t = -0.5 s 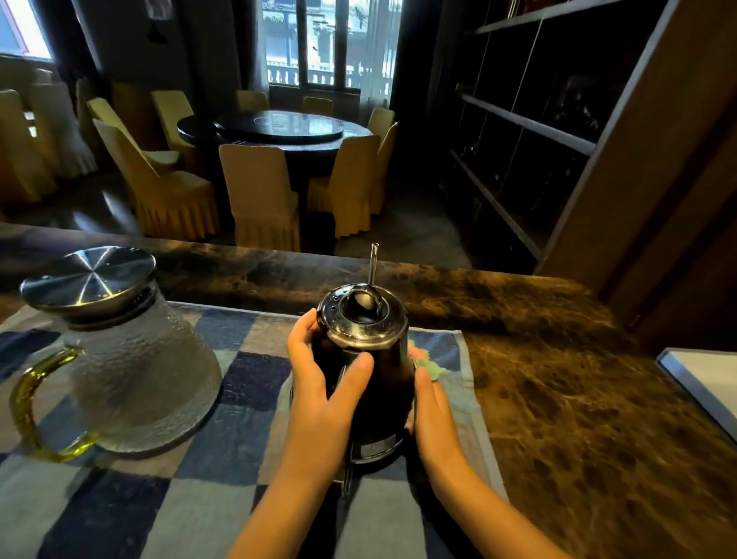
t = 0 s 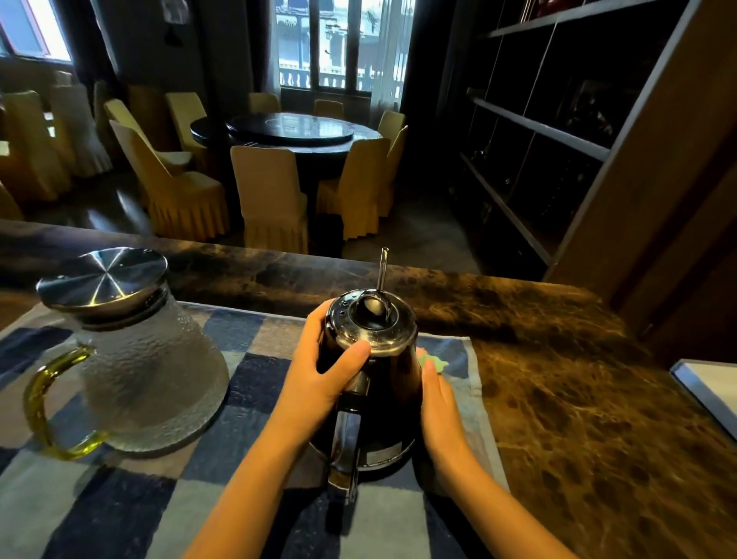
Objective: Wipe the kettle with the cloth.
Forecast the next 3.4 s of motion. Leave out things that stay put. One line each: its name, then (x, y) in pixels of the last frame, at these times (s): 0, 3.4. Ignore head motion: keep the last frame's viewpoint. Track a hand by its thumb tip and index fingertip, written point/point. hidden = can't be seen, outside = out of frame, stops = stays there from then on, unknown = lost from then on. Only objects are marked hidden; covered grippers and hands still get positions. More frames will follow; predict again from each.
pink and green cloth: (430, 362) (340, 325)
left hand: (370, 347)/(355, 299) (354, 309)/(352, 272)
right hand: (418, 354)/(394, 351) (352, 228)/(347, 227)

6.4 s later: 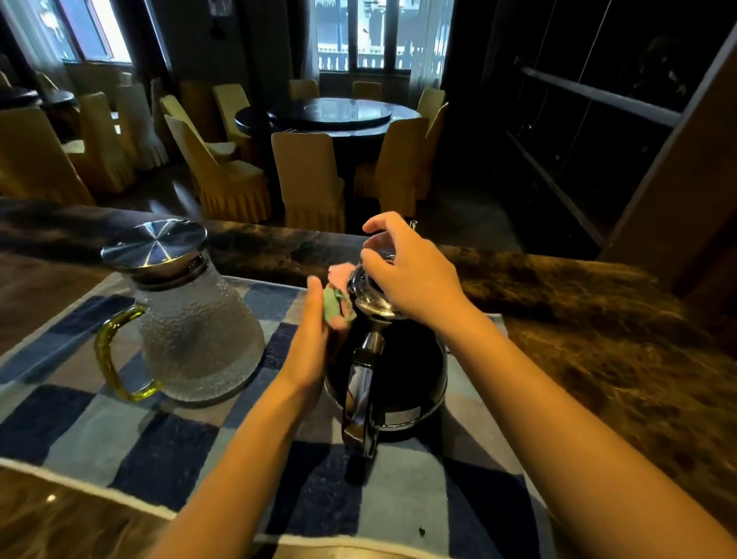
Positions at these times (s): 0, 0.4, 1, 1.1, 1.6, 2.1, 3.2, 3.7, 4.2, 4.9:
pink and green cloth: (339, 295) (325, 351) (341, 342) (343, 339) (346, 334) (348, 333) (356, 282) (350, 300) (345, 314) (313, 336)
left hand: (329, 290)/(378, 294) (320, 348)/(344, 359) (366, 357)/(348, 293) (367, 366)/(352, 288) (380, 362)/(357, 280) (386, 355)/(364, 271) (344, 260)/(385, 269) unknown
right hand: (361, 248)/(363, 228) (364, 249)/(355, 236) (365, 251)/(351, 245) (364, 249)/(351, 244) (365, 250)/(351, 249) (366, 249)/(353, 250) (363, 248)/(356, 251) (365, 247)/(362, 233) (368, 249)/(365, 224) (358, 235)/(366, 222)

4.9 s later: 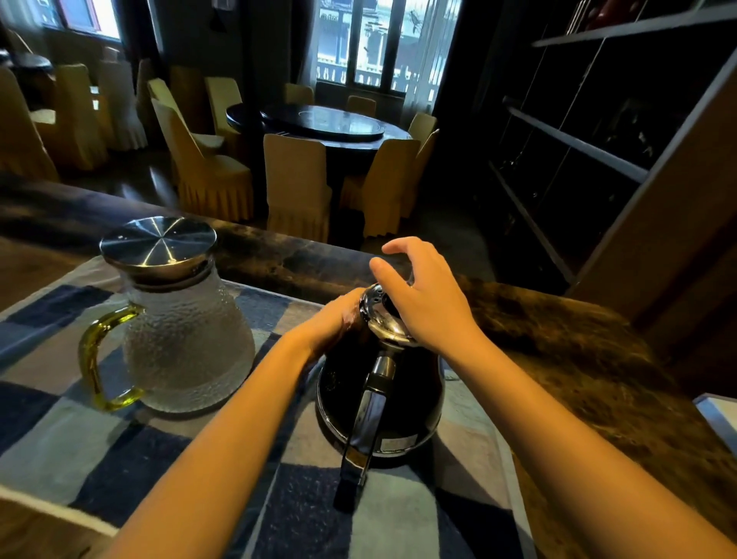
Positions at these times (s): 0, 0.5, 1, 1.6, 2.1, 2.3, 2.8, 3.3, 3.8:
pink and green cloth: (315, 353) (284, 377) (345, 313) (634, 482) outside outside outside (645, 480) (622, 512)
left hand: (387, 313)/(396, 302) (267, 346)/(309, 326) (301, 250)/(357, 248) (611, 461)/(629, 461) outside/(672, 538) outside outside (598, 444)/(604, 441) (615, 505)/(587, 444)
right hand: (375, 256)/(381, 243) (379, 264)/(373, 259) (378, 298)/(390, 281) (643, 454)/(622, 432) outside outside outside (693, 462)/(686, 454) (662, 503)/(626, 454)

